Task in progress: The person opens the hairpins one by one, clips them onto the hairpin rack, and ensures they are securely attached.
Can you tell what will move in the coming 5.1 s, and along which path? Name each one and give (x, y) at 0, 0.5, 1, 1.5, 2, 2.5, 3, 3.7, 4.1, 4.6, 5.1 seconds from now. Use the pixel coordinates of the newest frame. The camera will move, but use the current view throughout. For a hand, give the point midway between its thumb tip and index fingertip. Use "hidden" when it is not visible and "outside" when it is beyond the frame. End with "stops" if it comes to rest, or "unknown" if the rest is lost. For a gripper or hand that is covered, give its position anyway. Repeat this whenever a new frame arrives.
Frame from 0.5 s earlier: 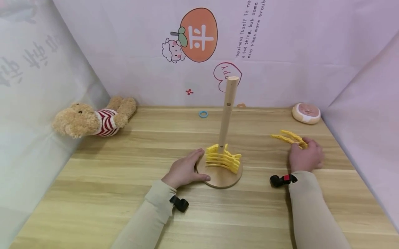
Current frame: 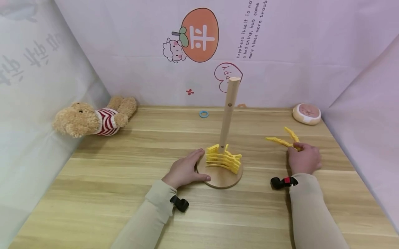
yellow hair clip: (281, 142) (278, 144) (275, 147) (258, 152) (248, 151) (233, 152) (231, 151) (227, 150) stops
right hand: (297, 145) (295, 146) (291, 151) (273, 157) (267, 158) (252, 162) (248, 162) (245, 160) (242, 160) (243, 159) (257, 154)

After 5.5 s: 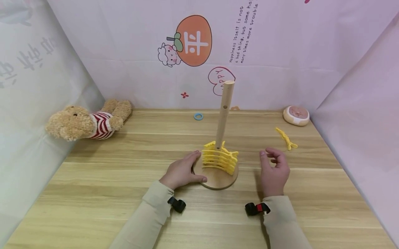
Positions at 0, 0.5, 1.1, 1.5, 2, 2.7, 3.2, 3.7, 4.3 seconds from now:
yellow hair clip: (286, 138) (286, 138) (286, 138) (285, 138) (287, 139) (301, 123) (300, 106) (261, 114) (243, 125)
right hand: (267, 150) (279, 150) (292, 145) (297, 146) (298, 144) (310, 134) (313, 121) (281, 127) (262, 135)

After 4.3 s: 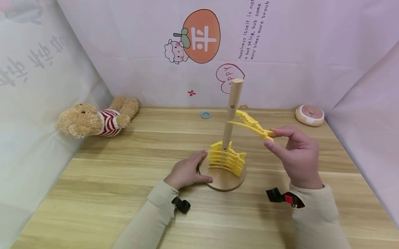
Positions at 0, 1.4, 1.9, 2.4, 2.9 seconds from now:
yellow hair clip: (252, 126) (228, 146) stops
right hand: (272, 137) (246, 155) (245, 156) (246, 154) (246, 153)

